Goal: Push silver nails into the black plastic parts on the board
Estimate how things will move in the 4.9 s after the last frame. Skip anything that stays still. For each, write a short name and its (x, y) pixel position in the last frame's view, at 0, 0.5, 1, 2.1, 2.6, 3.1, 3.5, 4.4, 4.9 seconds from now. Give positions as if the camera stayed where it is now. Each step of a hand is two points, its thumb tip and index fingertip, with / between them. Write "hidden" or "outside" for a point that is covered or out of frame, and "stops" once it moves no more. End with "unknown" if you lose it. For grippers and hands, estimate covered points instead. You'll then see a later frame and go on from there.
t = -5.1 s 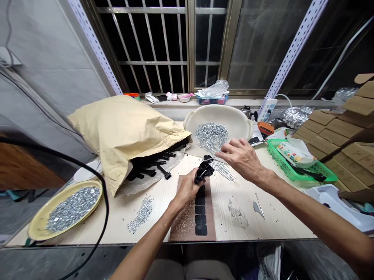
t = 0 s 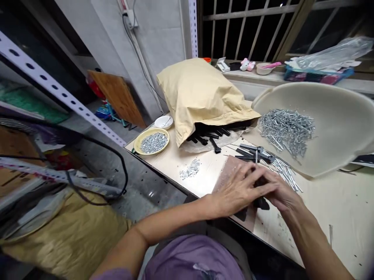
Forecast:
black plastic part with nail: (261, 202) (248, 171) (229, 188) (257, 201) (262, 201) (273, 202) (275, 208) (279, 206) (280, 207)
left hand: (255, 194)/(273, 186) (179, 174)/(183, 172) (183, 169)/(184, 170) (220, 172)/(219, 170) (226, 175)/(225, 173) (234, 177)/(231, 176) (239, 179)/(235, 178) stops
right hand: (259, 168)/(252, 164) (244, 181)/(243, 169) (221, 183)/(216, 176) (229, 182)/(227, 179) (234, 182)/(233, 183) (242, 183)/(240, 185) (244, 186)/(243, 186) (247, 188)/(245, 189) (247, 185)/(245, 185)

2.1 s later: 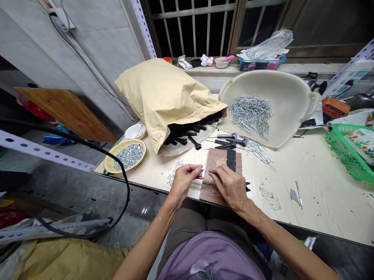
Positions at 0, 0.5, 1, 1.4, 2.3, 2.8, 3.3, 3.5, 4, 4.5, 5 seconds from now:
black plastic part with nail: (240, 184) (244, 183) (252, 180) (255, 185) (258, 182) (258, 183) (258, 187) (256, 189) (257, 183) (257, 181) (257, 187)
left hand: (202, 169)/(202, 166) (208, 169)/(208, 167) (216, 169)/(214, 168) (220, 169)/(218, 169) (222, 169)/(220, 172) (220, 169)/(218, 170) (223, 169)/(220, 173) (223, 170)/(220, 173) (222, 165)/(219, 170) (222, 166)/(218, 170) (223, 166)/(223, 171)
right hand: (213, 175)/(211, 173) (217, 174)/(217, 174) (224, 172)/(224, 175) (227, 174)/(227, 175) (229, 175)/(228, 177) (229, 173)/(227, 173) (229, 174)/(227, 174) (229, 173)/(228, 177) (229, 172)/(229, 173) stops

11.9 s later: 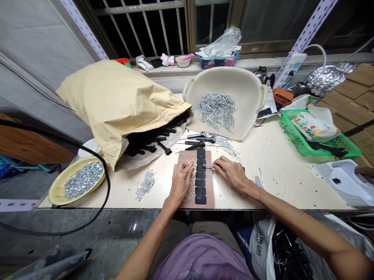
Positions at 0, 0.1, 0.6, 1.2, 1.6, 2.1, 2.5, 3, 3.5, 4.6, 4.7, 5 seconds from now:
black plastic part with nail: (233, 168) (233, 167) (231, 165) (230, 175) (229, 163) (229, 159) (231, 165) (237, 168) (243, 170) stops
black plastic part with nail: hidden hidden hidden hidden hidden hidden hidden hidden (191, 142) (195, 172) (199, 173) (206, 175)
left hand: (193, 169)/(196, 161) (194, 170)/(197, 163) (194, 171)/(195, 162) (190, 169)/(191, 159) (190, 169)/(190, 158) (189, 169)/(189, 158) (189, 169)/(190, 159) (189, 169)/(190, 159) (138, 186)/(142, 181) (158, 171)/(158, 172) (162, 170)/(162, 172) (170, 170)/(171, 171)
right hand: (215, 166)/(215, 167) (214, 165)/(215, 166) (212, 163)/(214, 163) (211, 177)/(212, 179) (212, 168)/(213, 169) (211, 156)/(213, 158) (214, 172)/(215, 173) (221, 168)/(221, 165) (186, 150)/(185, 151) (180, 172)/(175, 170) (179, 174)/(173, 171) (184, 174)/(178, 171)

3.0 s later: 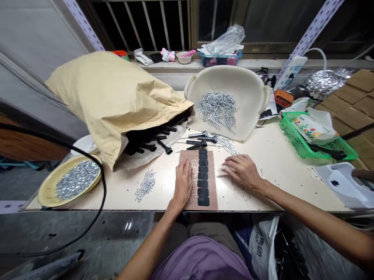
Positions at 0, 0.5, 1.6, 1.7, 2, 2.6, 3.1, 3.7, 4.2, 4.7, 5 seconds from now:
black plastic part with nail: hidden (191, 141) (196, 173) (200, 174) (209, 176) (218, 176) (219, 177) (219, 178) (229, 166) (232, 164) (229, 170)
left hand: (192, 169)/(192, 159) (138, 186)/(142, 181) (159, 170)/(159, 172) (164, 170)/(163, 171) (174, 170)/(174, 171) (180, 170)/(180, 171) (184, 172)/(183, 170) (187, 172)/(186, 171) (194, 170)/(192, 161) (189, 171)/(190, 163) (188, 170)/(189, 163)
right hand: (225, 168)/(224, 165) (188, 149)/(186, 150) (183, 172)/(177, 169) (182, 174)/(176, 171) (187, 174)/(181, 171) (193, 174)/(190, 172) (194, 173)/(194, 173) (196, 174)/(196, 174) (210, 163)/(209, 164) (210, 167)/(210, 170) (209, 172)/(208, 175)

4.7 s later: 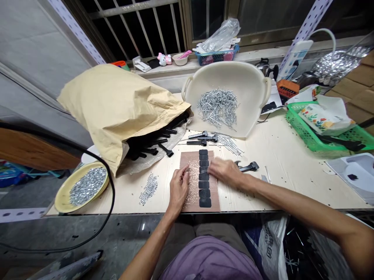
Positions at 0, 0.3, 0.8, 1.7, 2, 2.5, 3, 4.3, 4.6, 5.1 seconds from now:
black plastic part with nail: (231, 165) (229, 171) (227, 159) (252, 186) stops
black plastic part with nail: hidden hidden hidden (194, 143) (194, 142) (198, 146) (189, 182) (196, 203) (204, 203) (211, 200)
left hand: (188, 174)/(189, 166) (187, 173)/(189, 166) (187, 172)/(189, 166) (177, 181)/(179, 172) (125, 196)/(130, 191) (135, 205)/(139, 199) (139, 203)/(143, 200) (153, 201)/(157, 198) (161, 200)/(165, 193) (168, 193)/(173, 189)
right hand: (210, 169)/(211, 172) (209, 174)/(209, 177) (208, 160)/(210, 161) (192, 145)/(193, 145) (184, 145)/(186, 146) (192, 148)/(189, 144) (181, 182)/(174, 177) (171, 203)/(165, 199) (176, 201)/(172, 197) (182, 196)/(183, 194)

